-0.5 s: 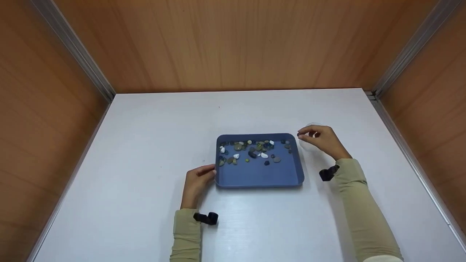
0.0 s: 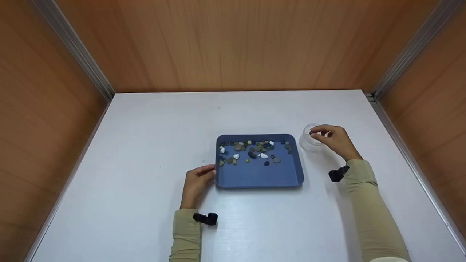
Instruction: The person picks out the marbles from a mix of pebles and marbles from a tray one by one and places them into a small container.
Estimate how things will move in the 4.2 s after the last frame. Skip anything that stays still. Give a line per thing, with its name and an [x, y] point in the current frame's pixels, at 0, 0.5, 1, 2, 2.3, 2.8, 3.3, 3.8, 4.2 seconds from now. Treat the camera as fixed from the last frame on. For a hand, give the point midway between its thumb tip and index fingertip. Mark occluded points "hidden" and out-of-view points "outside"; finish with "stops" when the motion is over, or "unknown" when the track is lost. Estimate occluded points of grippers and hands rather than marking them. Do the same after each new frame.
right hand: [308, 134] [313, 135] [315, 136] [313, 137] [310, 136] [303, 134] [293, 134] [283, 137] [278, 139]

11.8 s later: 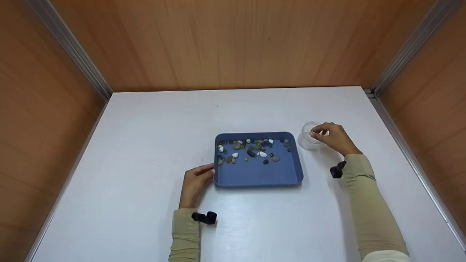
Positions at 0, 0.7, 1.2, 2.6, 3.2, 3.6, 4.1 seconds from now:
yellowish glass marble: [312, 133] [306, 144] [306, 144] [306, 144] [306, 144] [306, 144] hidden
right hand: [308, 134] [311, 135] [311, 136] [306, 133] [301, 133] [295, 132] [288, 133]

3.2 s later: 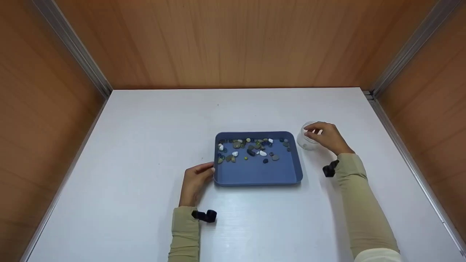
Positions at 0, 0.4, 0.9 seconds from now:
right hand: [301, 132] [295, 132] [288, 133]

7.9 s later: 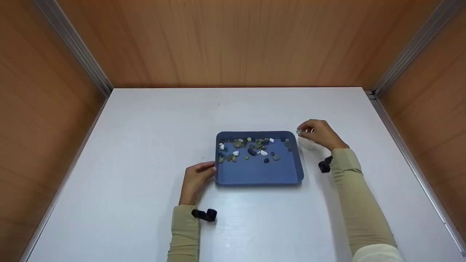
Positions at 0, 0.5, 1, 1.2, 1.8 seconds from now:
pale green glass marble: [299, 132] [306, 131] [312, 130] [314, 130] [319, 129]
right hand: [295, 133] [302, 132] [309, 131] [311, 131] [316, 130]

